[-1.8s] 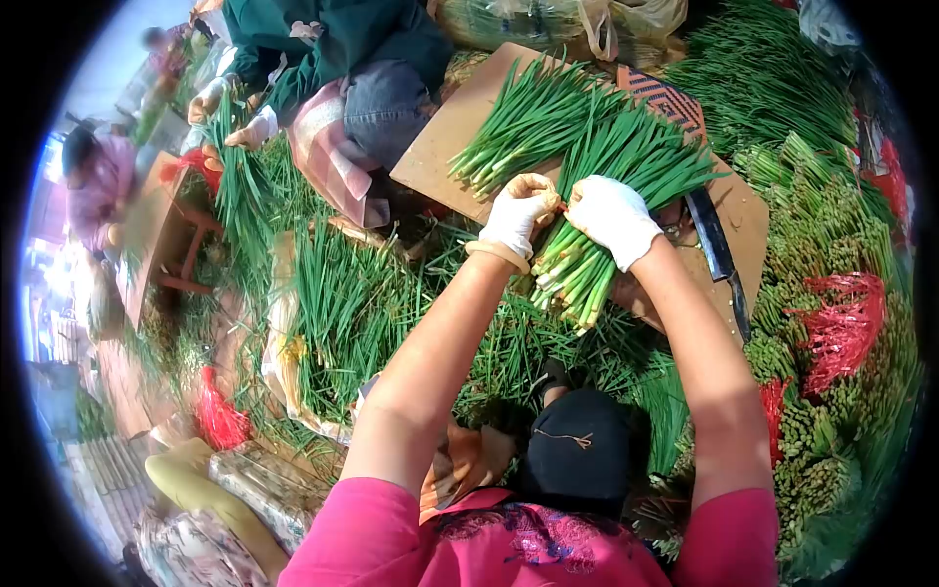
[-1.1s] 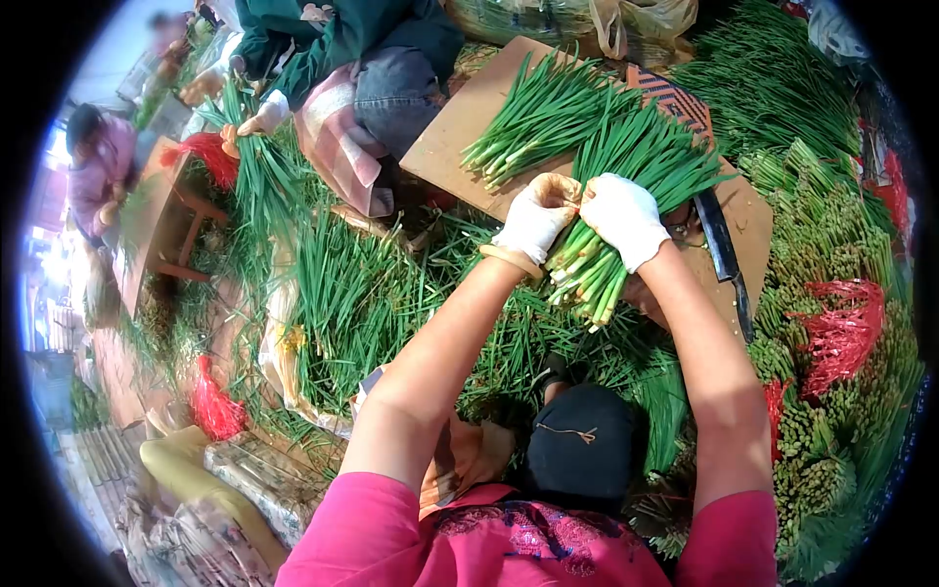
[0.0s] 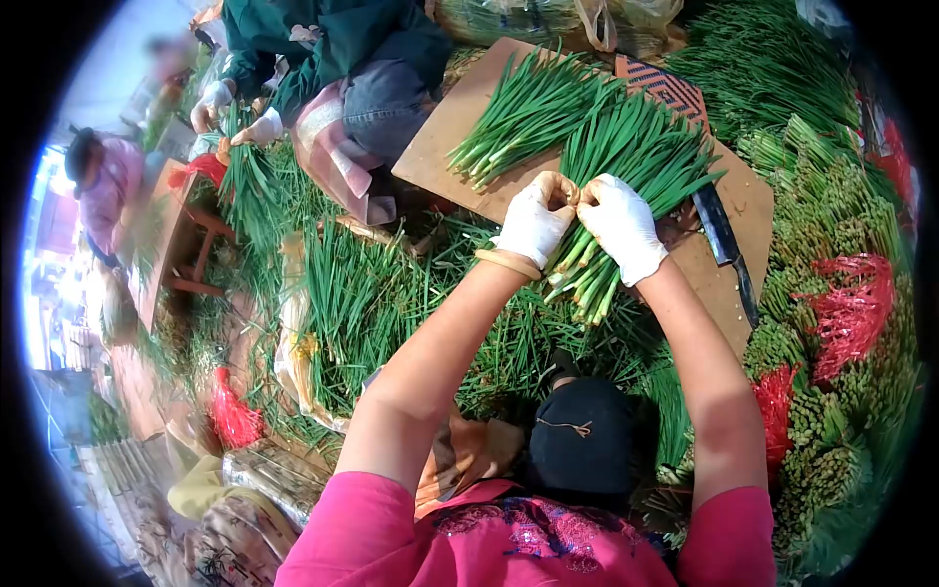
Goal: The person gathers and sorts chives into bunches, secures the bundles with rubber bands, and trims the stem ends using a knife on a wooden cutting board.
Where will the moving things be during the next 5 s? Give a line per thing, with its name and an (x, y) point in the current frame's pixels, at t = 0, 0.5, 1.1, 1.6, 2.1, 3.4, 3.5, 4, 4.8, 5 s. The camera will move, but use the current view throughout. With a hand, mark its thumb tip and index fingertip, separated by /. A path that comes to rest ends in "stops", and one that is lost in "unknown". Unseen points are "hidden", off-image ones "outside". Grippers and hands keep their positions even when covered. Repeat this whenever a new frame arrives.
large bunch of chives: (622, 176) (626, 183) (619, 178) (627, 178) (666, 200) (668, 208) (681, 224) (644, 250) (725, 156) (735, 128)
red tie band: (577, 205) (602, 221) (579, 206) (594, 208) hidden (634, 249) (641, 284) (587, 326) hidden hidden
left hand: (571, 207)/(567, 196) (578, 207)/(575, 196) (574, 211)/(570, 185) (577, 208)/(578, 196) (636, 230)/(640, 222) (656, 219)/(604, 168) (671, 274)/(631, 196) (618, 284)/(604, 252) (696, 253)/(700, 185) (723, 242)/(721, 181)
right hand: (583, 201)/(589, 203) (608, 196)/(613, 192) (589, 209)/(598, 210) (606, 212)/(611, 210) (593, 295)/(589, 296) (655, 275)/(649, 285) (651, 306)/(647, 312) (625, 332)/(625, 329) (720, 267)/(722, 250) (732, 241)/(733, 231)

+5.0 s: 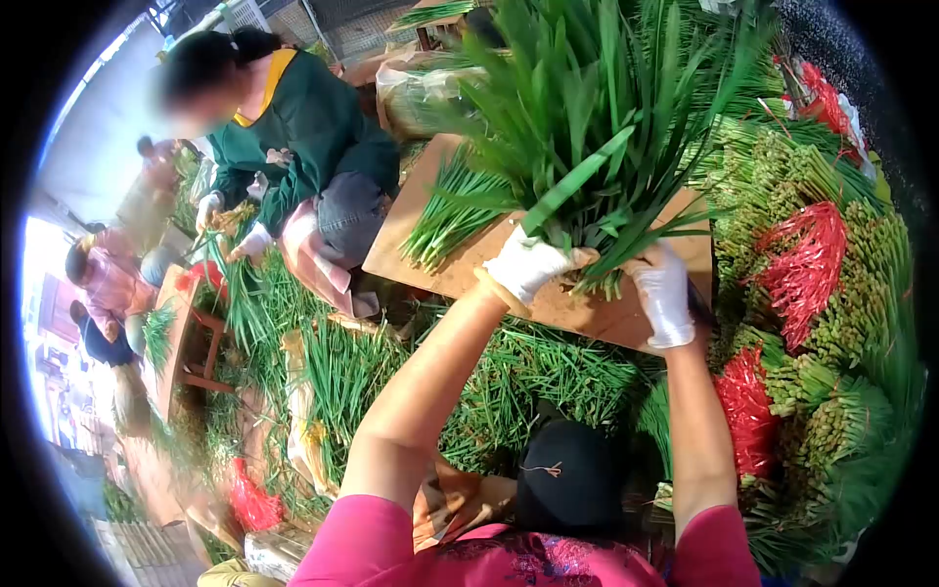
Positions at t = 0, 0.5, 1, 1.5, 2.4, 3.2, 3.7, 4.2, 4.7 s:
large bunch of chives: (594, 161) (577, 178) (560, 240) (539, 219) (588, 238) (601, 210) (578, 212) (589, 214) (596, 232)
red tie band: hidden hidden (563, 262) (526, 227) (539, 267) hidden hidden hidden (572, 286)
left hand: (595, 259)/(592, 210) (575, 252)/(571, 212) (514, 273)/(508, 275) (500, 317)/(523, 321) (530, 299)/(520, 223) (547, 280)/(542, 208) (562, 250)/(553, 232) (567, 289)/(542, 217) (557, 314)/(554, 235)
right hand: (627, 256)/(628, 247) (612, 268)/(610, 262) (604, 274)/(605, 276) (552, 215)/(554, 223) (546, 284)/(550, 288) (555, 234)/(565, 233) (560, 237)/(566, 238) (553, 233)/(554, 243) (574, 306)/(578, 303)

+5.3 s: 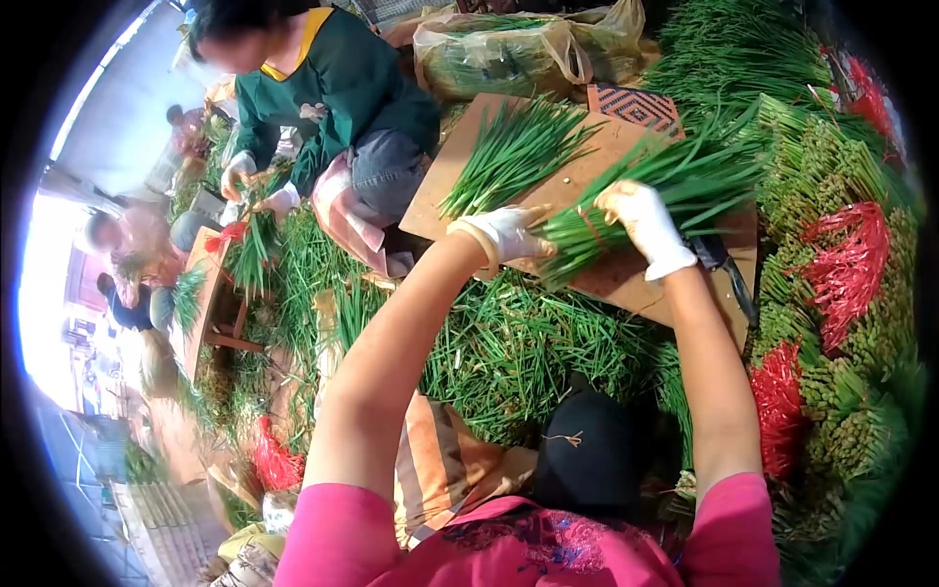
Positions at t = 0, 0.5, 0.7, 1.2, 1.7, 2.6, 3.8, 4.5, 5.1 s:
large bunch of chives: (631, 198) (648, 193) (652, 198) (652, 213) (673, 212) (489, 229) (224, 585) (232, 529) (235, 507)
red tie band: (588, 225) (599, 235) (604, 240) (615, 252) (601, 262) (565, 288) outside (374, 556) (289, 519)
left hand: (548, 255)/(541, 205) (612, 260)/(578, 185) (614, 257)/(580, 165) (605, 268)/(586, 203) (623, 275)/(605, 187) (505, 248)/(520, 235) outside/(205, 559) (240, 570)/(224, 489) (216, 538)/(202, 448)
right hand: (600, 197)/(598, 205) (605, 194)/(598, 203) (611, 189)/(606, 198) (634, 246)/(633, 260) (681, 278)/(674, 266) (664, 459)/(673, 456) (663, 575)/(679, 563) (648, 520)/(661, 513) (567, 509)/(570, 502)

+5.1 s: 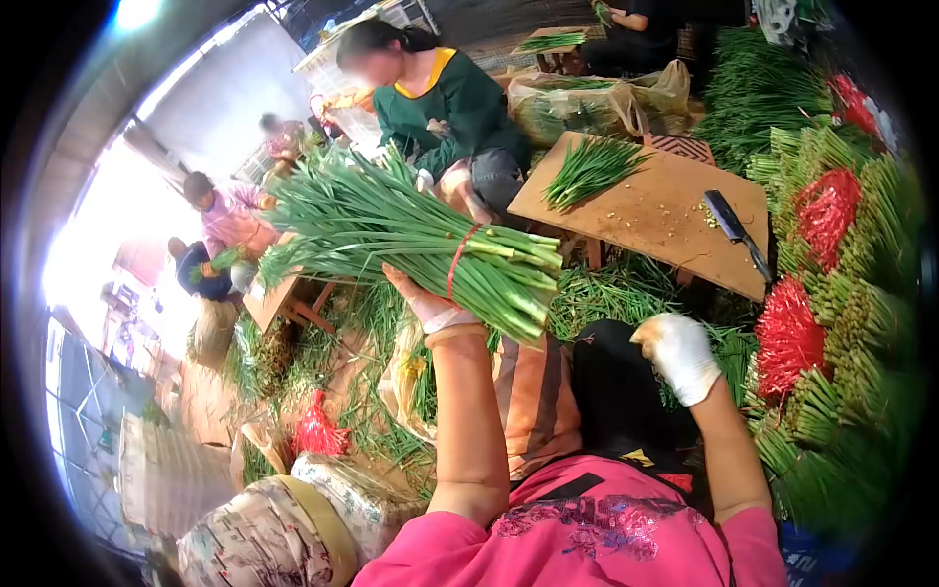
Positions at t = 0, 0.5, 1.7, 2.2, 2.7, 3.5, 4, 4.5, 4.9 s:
large bunch of chives: (418, 242) (416, 245) (429, 279) (455, 263) (440, 276) (527, 194) (594, 140) (590, 174) (593, 205)
red tie band: (459, 258) (495, 287) (453, 295) (500, 299) (477, 290) (610, 297) (656, 269) (614, 284) (607, 301)
left hand: (382, 262)/(417, 199) (397, 277)/(433, 220) (456, 349)/(480, 300) (456, 255)/(466, 220) (411, 294)/(444, 248) (552, 242)/(553, 227) (623, 214)/(611, 200) (602, 227)/(588, 210) (576, 223)/(568, 218)
right hand: (642, 334)/(643, 332) (523, 290)/(543, 277) (622, 296)/(621, 281) (547, 326)/(549, 318) (571, 372)/(595, 362) (595, 201)/(603, 152) (658, 156)/(641, 132) (655, 171)/(643, 168) (670, 175)/(667, 174)

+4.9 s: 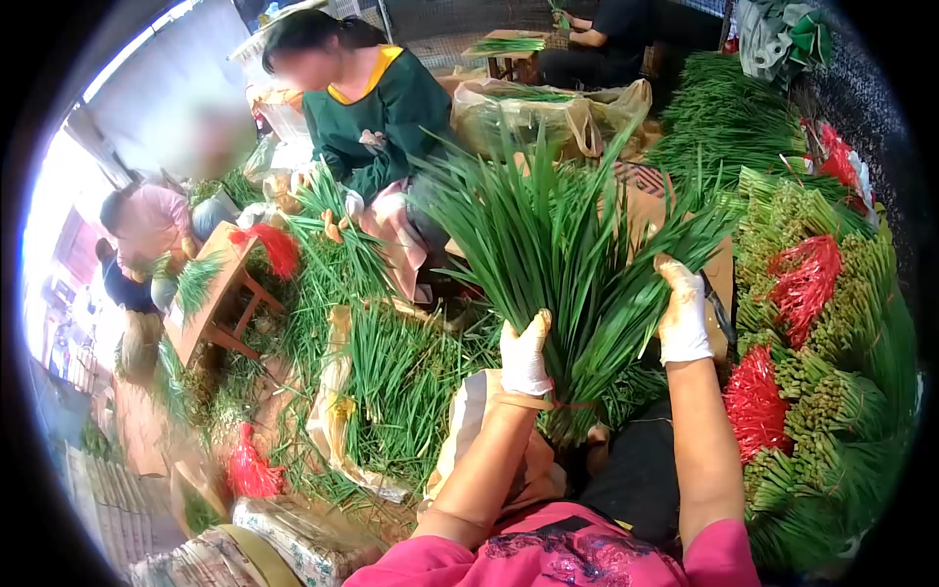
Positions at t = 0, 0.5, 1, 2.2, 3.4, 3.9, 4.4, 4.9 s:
large bunch of chives: (565, 286) (517, 293) (480, 290) (465, 304) (616, 267) (596, 274) stops
red tie band: (575, 406) (587, 336) (548, 328) (526, 331) hidden (643, 266) (645, 263) hidden
dark cleaver knife: (719, 311) (719, 311) (697, 275) hidden (742, 316) (719, 307) (731, 306) (717, 305)
left hand: (544, 311)/(532, 297) (486, 285)/(505, 275) (459, 273)/(481, 260) (447, 279)/(469, 265) (704, 316)/(719, 268) (686, 295)/(696, 265) (693, 294)/(694, 275) (690, 292)/(693, 277)
right hand: (665, 259)/(659, 252) (716, 265)/(713, 255) (714, 300)/(719, 293) (627, 337)/(608, 317) (726, 339)/(730, 333) (715, 345)/(723, 330) (726, 333)/(724, 331) (715, 328)/(714, 331)

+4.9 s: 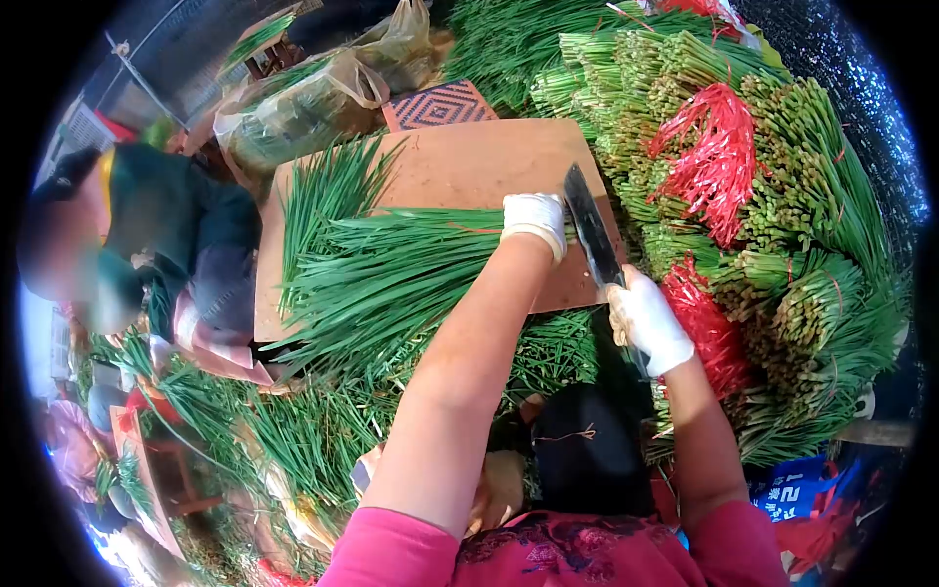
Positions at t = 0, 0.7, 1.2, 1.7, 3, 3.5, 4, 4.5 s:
large bunch of chives: (423, 271) (424, 261) (491, 278) (896, 256) (782, 490) hidden hidden hidden
dark cleaver knife: (597, 247) (599, 202) (597, 230) (597, 230) (597, 230) (597, 230) hidden hidden
handful of loose chives: hidden hidden hidden hidden hidden (294, 486) (284, 478) (294, 447)
left hand: (550, 239)/(546, 215) (518, 276)/(514, 192) (581, 313)/(531, 178) (505, 401)/(507, 375) (335, 481)/(329, 463) (381, 585)/(375, 579) (339, 508)/(329, 508) (349, 469)/(332, 471)
right hand: (607, 288)/(607, 292) (599, 258)/(612, 225) (564, 281)/(562, 198) unknown

